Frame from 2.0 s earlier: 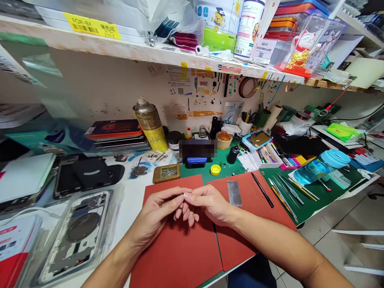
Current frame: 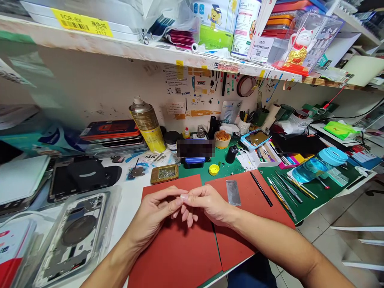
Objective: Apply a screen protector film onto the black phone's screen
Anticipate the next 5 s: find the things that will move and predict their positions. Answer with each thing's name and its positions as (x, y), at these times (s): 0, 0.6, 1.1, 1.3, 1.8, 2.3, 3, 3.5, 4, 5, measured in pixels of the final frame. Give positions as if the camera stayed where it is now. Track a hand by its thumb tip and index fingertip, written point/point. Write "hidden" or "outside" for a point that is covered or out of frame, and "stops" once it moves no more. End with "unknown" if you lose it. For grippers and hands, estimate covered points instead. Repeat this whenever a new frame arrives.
left hand: (182, 199)/(183, 196) (181, 198)/(187, 197) (180, 201)/(186, 198) (180, 205)/(187, 201) (171, 187)/(180, 178) (175, 187)/(182, 185) (182, 195)/(188, 179) (201, 239)/(216, 205) (198, 239)/(217, 207) (197, 239)/(216, 210)
right hand: (181, 196)/(183, 214) (180, 198)/(185, 212) (176, 201)/(184, 215) (176, 204)/(182, 219) (180, 197)/(177, 206) (179, 197)/(182, 206) (185, 191)/(181, 199) (169, 255)/(157, 225) (187, 231)/(167, 221) (185, 232)/(167, 221)

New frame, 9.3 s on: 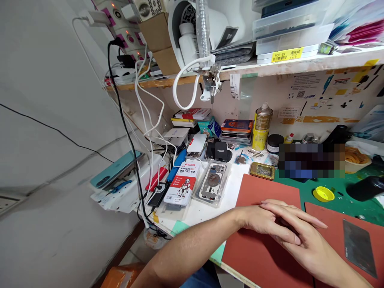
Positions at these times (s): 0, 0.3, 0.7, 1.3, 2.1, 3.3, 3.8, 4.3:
left hand: (310, 253)/(336, 240) (310, 253)/(337, 238) (309, 252)/(336, 240) (310, 252)/(335, 240) (308, 252)/(335, 237) (309, 251)/(335, 234) (293, 233)/(305, 216) (284, 184)/(276, 178)
right hand: (276, 229)/(261, 207) (275, 230)/(261, 208) (276, 230)/(261, 208) (274, 230)/(260, 208) (275, 230)/(260, 208) (275, 230)/(260, 208) (272, 226)/(258, 203) (299, 195)/(293, 176)

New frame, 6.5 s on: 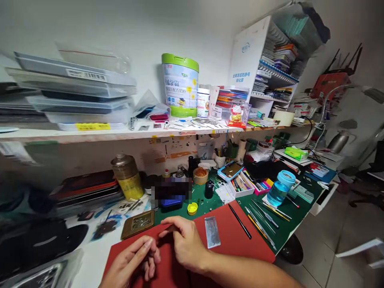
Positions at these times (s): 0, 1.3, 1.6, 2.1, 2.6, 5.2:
left hand: (155, 242)/(158, 253) (158, 273)/(161, 260) unknown

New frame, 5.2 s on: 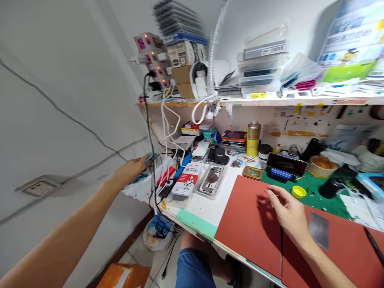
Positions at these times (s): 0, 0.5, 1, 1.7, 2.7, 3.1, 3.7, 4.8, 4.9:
black-screened phone with teal back: (143, 163) (169, 181) (216, 213) (268, 229) (265, 224) stops
thin silver-gray rectangular sheet: (319, 230) (319, 230) (319, 230) (320, 227) (298, 222) (299, 223) (298, 224) (293, 227) (292, 227)
right hand: (268, 191)/(266, 189) (269, 189)/(265, 189) (279, 191)/(275, 192) (315, 233)/(328, 218) (295, 223)/(297, 232) (296, 223)/(297, 231) (297, 225)/(293, 228) (292, 227)/(285, 227) (292, 226)/(285, 227)

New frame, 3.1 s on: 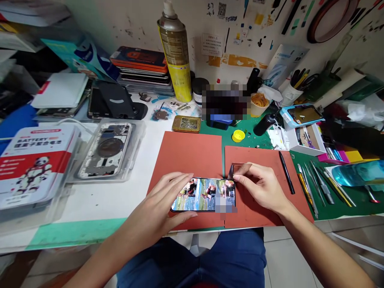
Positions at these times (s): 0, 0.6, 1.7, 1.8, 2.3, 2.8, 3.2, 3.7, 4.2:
thin silver-gray rectangular sheet: (238, 172) (237, 173) (233, 179) (232, 178) (227, 172) (228, 172) (228, 173) (228, 173) (226, 180)
right hand: (236, 175)/(236, 182) (236, 176)/(233, 180) (232, 180)/(226, 183) (232, 179)/(225, 182) (225, 176)/(221, 181) (226, 176)/(221, 180) (227, 177)/(220, 180) (227, 176)/(220, 180) (227, 179)/(218, 182)

